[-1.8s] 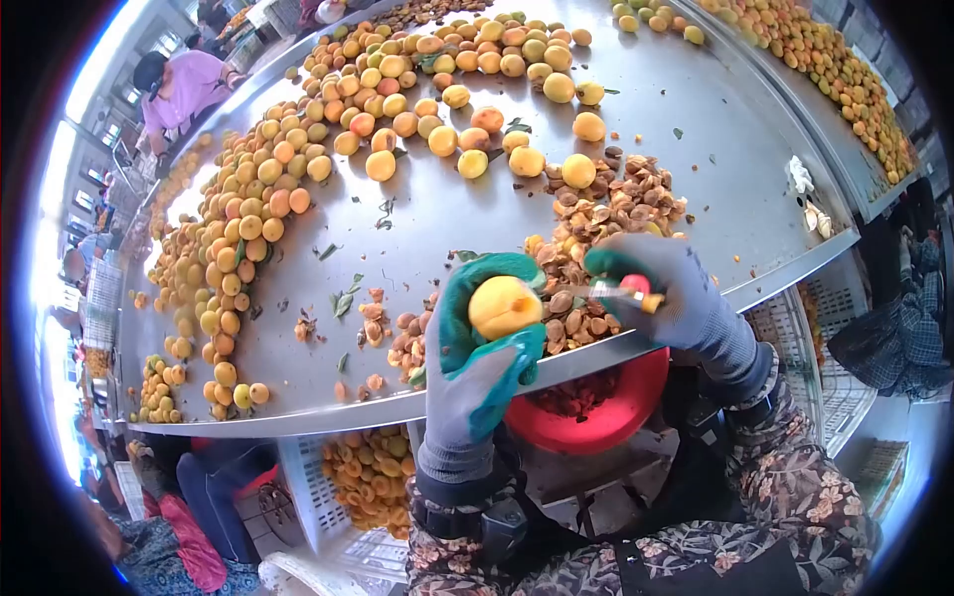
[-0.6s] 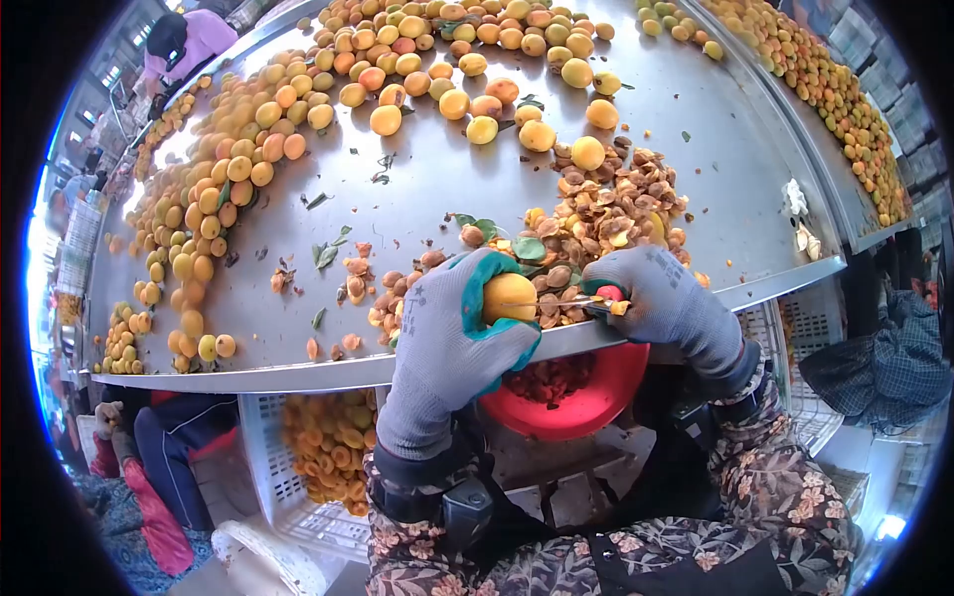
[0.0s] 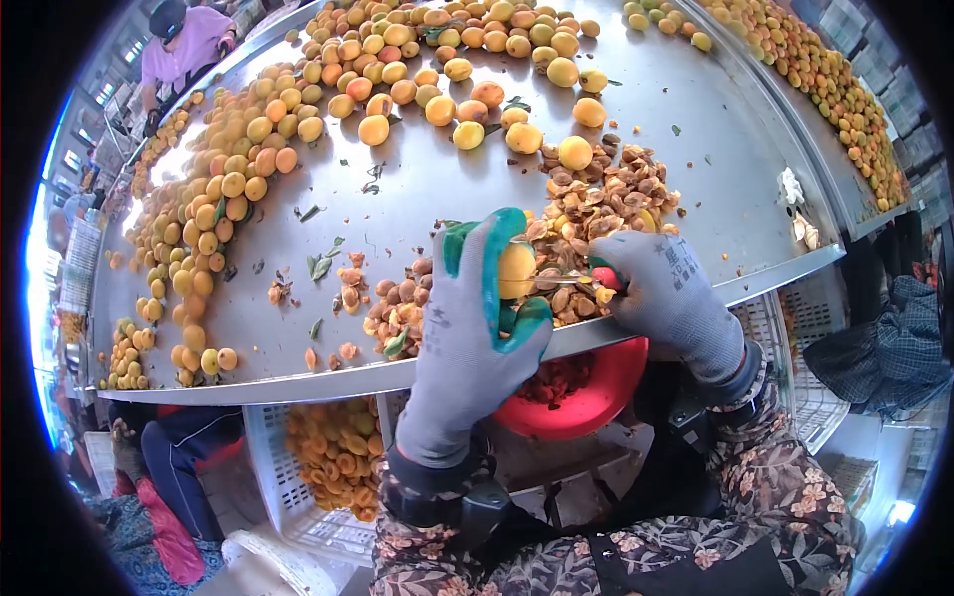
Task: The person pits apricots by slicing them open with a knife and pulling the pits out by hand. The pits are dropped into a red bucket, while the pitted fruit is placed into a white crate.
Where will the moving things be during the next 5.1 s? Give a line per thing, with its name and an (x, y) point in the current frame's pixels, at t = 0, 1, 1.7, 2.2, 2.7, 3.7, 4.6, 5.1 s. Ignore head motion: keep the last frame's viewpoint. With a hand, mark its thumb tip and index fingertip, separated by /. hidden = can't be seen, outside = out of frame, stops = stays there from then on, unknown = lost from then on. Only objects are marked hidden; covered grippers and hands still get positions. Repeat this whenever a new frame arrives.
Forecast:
red-handled knife with peeler: (590, 282) (589, 307) (578, 286) (651, 234) (579, 266) (763, 193) (762, 274) (666, 136)
large yellow apricot: (514, 270) (530, 298) (529, 267) (577, 280) (568, 283) (550, 288) (546, 309) (516, 342)
left hand: (530, 306)/(516, 229) (530, 329)/(516, 227) (523, 276)/(504, 206) (541, 260)/(523, 195) (537, 253)/(538, 241) (511, 245)/(544, 224) (507, 276)/(547, 245) (479, 293)/(506, 266)
right hand: (614, 288)/(611, 269) (599, 300)/(580, 270) (593, 284)/(587, 258) (590, 269)/(582, 230) (553, 260)/(574, 223) (703, 163)/(650, 139) (681, 224)/(608, 171) (608, 121)/(536, 120)

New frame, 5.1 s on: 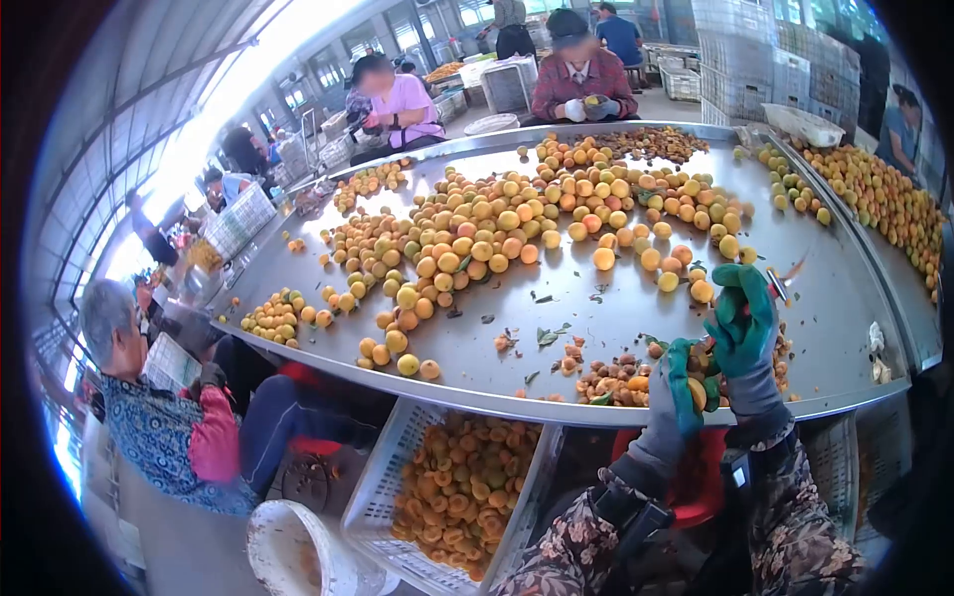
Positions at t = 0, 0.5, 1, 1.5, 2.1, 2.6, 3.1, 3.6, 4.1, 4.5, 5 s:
red-handled knife with peeler: (778, 283) (753, 266) (761, 277) (746, 332) (745, 346) (777, 334) (732, 286) (724, 301) (748, 348) (782, 337) (750, 356)
large yellow apricot: (696, 389) (683, 385) (701, 383) (703, 339) (624, 379) (526, 418) hidden hidden hidden hidden hidden
yellow apricot: (731, 306) (731, 306) (731, 306) (731, 306) (731, 306) (731, 306) (724, 325) (714, 345) (703, 368) (689, 340) (690, 354)
left hand: (686, 356)/(700, 346) (668, 342)/(683, 352) (711, 368)/(710, 348) (707, 334)/(700, 318) (731, 335)/(733, 325) (552, 429)/(538, 399) (723, 370)/(711, 337) (698, 358)/(681, 328) (722, 374)/(724, 341) (714, 354)/(705, 313) (722, 368)/(712, 319)
right hand: (758, 276)/(731, 273) (707, 275)/(697, 270) (728, 284)/(714, 278) (721, 350)/(721, 337) (738, 356)/(738, 357) (768, 346)/(771, 337) (731, 292)/(737, 287) (719, 319)/(728, 313) (727, 355)/(721, 342) (758, 344)/(758, 314) (742, 369)/(751, 332)

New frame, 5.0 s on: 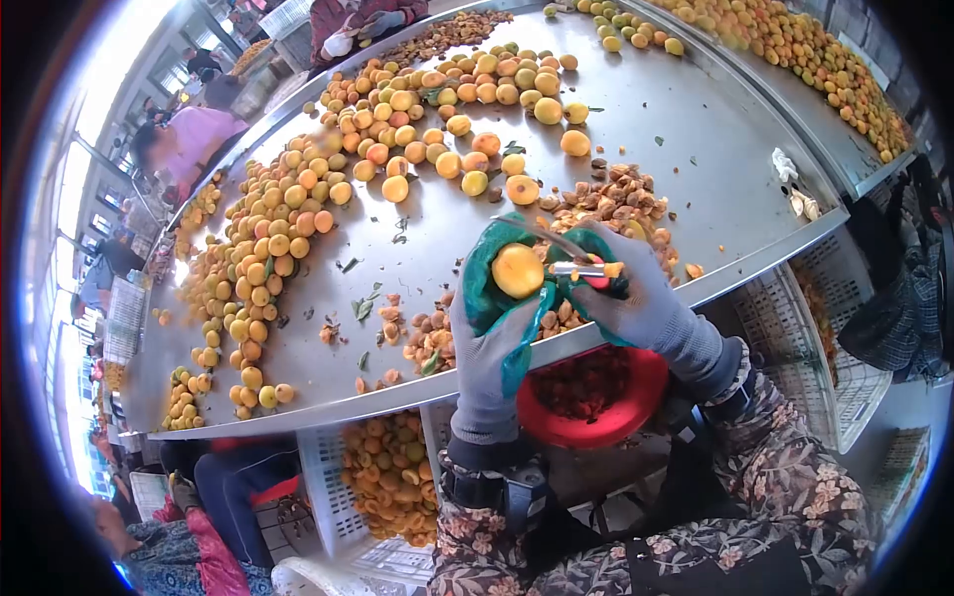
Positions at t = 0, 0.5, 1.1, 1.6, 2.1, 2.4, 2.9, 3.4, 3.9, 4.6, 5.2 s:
red-handled knife with peeler: (584, 265) (582, 261) (559, 272) (583, 238) (579, 244) (573, 251) (556, 267) (543, 272) (578, 284) (548, 301) (556, 302)
yellow apricot: (517, 270) (503, 269) (514, 277) (527, 264) (513, 258) (514, 259) (509, 273) (504, 278) (493, 285) (474, 298) (501, 299)
left hand: (546, 294)/(504, 231) (511, 291)/(513, 247) (497, 268)/(511, 234) (515, 260)/(518, 235) (493, 258)/(511, 218) (552, 297)/(548, 281) (548, 296)/(531, 260) (537, 285)/(507, 252) (516, 313)/(506, 275) (483, 314)/(468, 272) (512, 329)/(495, 272)
right hand: (579, 285)/(572, 229) (577, 286)/(569, 245) (564, 297)/(564, 268) (555, 272)/(551, 259) (573, 273)/(571, 227) (566, 281)/(565, 241) (549, 289)/(548, 252) (548, 291)/(552, 257) (580, 296)/(568, 262) (571, 301)/(551, 266) (581, 306)/(566, 277)

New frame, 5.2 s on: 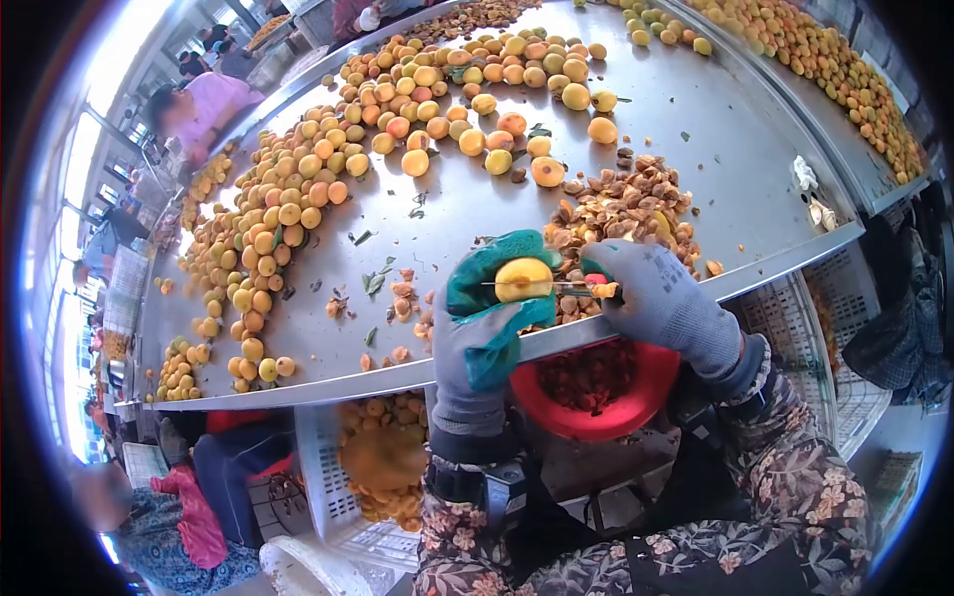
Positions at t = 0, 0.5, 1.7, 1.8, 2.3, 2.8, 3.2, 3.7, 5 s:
red-handled knife with peeler: (581, 286) (627, 243) (565, 258) (573, 269) (645, 201) (625, 246) (655, 264) (763, 171) (715, 157)
yellow apricot: (523, 280) (555, 243) (514, 237) (479, 237) (607, 243) (572, 256) (545, 265) (558, 275) (624, 305)
left hand: (540, 309)/(526, 247) (572, 286)/(543, 226) (521, 246)/(512, 218) (483, 245)/(480, 220) (623, 264)/(583, 208) (572, 258)/(570, 246) (507, 247)/(553, 237) (515, 236)/(573, 224) (631, 293)/(593, 240)
right hand: (606, 292)/(593, 261) (616, 264)/(616, 220) (581, 285)/(580, 250) (585, 292)/(584, 270) (619, 226)/(609, 223) (609, 251)/(612, 231) (629, 276)/(635, 222) (707, 162)/(658, 136) (659, 197)/(630, 166)

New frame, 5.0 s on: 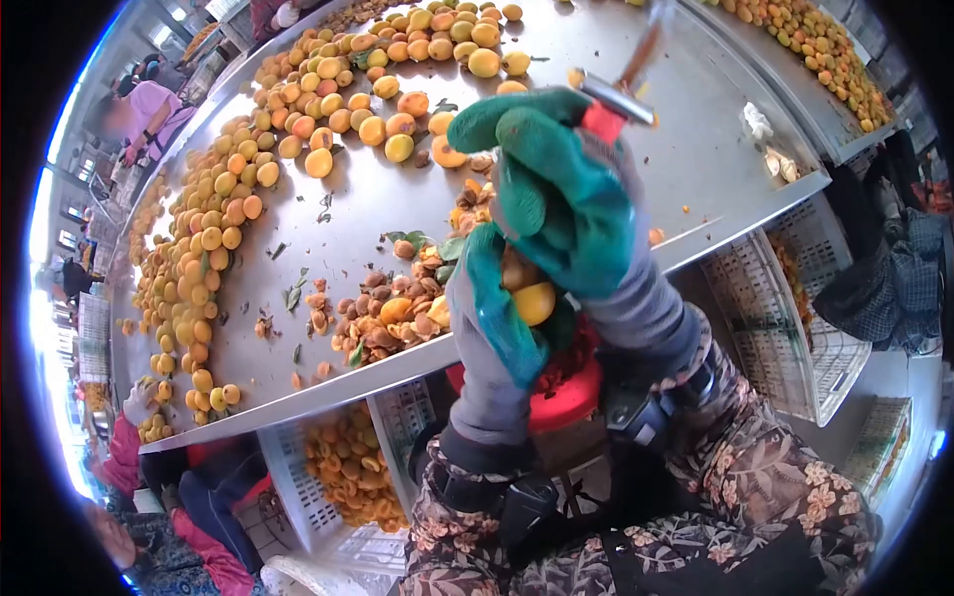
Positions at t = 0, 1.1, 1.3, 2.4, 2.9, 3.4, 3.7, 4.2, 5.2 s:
red-handled knife with peeler: (616, 100) (648, 110) (537, 167) (519, 178) (520, 190) (508, 196) (520, 172) (570, 151) (516, 190)
yellow apricot: (529, 294) (479, 284) (436, 276) (348, 356) hidden hidden hidden hidden hidden
orange-yellow apricot: (317, 162) (317, 162) (317, 162) (317, 162) (317, 162) (320, 163) (333, 171) (386, 203) (385, 238)
left hand: (538, 278)/(481, 223) (431, 232)/(503, 227) (425, 260)/(426, 216) (324, 323)/(320, 286) (251, 313)/(219, 282) (328, 174)/(302, 127) (342, 177)/(328, 137) (346, 184)/(397, 159) (413, 260)/(374, 204)
right hand: (541, 162)/(501, 129) (592, 101)/(531, 91) (500, 201)/(485, 187) (506, 207)/(505, 160) (523, 219)/(536, 187) (520, 222)/(510, 173) (522, 197)/(513, 155) (534, 179)/(518, 141) (494, 230)/(486, 181)

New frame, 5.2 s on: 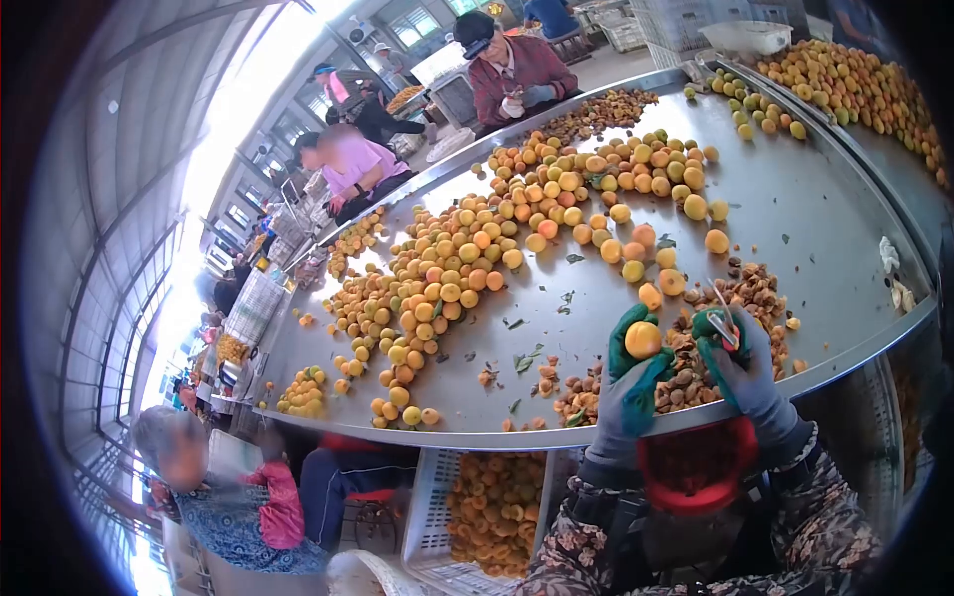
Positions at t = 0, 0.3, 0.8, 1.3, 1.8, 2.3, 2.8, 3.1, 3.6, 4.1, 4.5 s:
red-handled knife with peeler: (726, 325) (746, 319) (719, 352) (703, 352) (678, 369) (658, 371) (680, 348) (702, 342) (694, 373) (702, 375) (693, 353)
orange-yellow apricot: (642, 340) (658, 334) (649, 346) (645, 353) (643, 365) (640, 371) (650, 359) (640, 353) (643, 366) (668, 375) (659, 369)
left hand: (659, 358)/(639, 316) (671, 364)/(672, 339) (663, 376)/(649, 327) (654, 382)/(640, 330) (623, 342)/(657, 343) (617, 356)/(651, 357) (658, 368)/(654, 337) (654, 364)/(644, 337) (647, 383)/(639, 329) (681, 398)/(665, 344) (683, 384)/(662, 348)
right hand: (708, 349)/(709, 315) (729, 340)/(731, 318) (708, 363)/(708, 346) (693, 363)/(694, 342) (681, 375)/(687, 349) (666, 382)/(671, 359) (688, 355)/(688, 343) (705, 337)/(710, 321) (701, 375)/(696, 351) (705, 381)/(702, 350) (703, 361)/(697, 331)

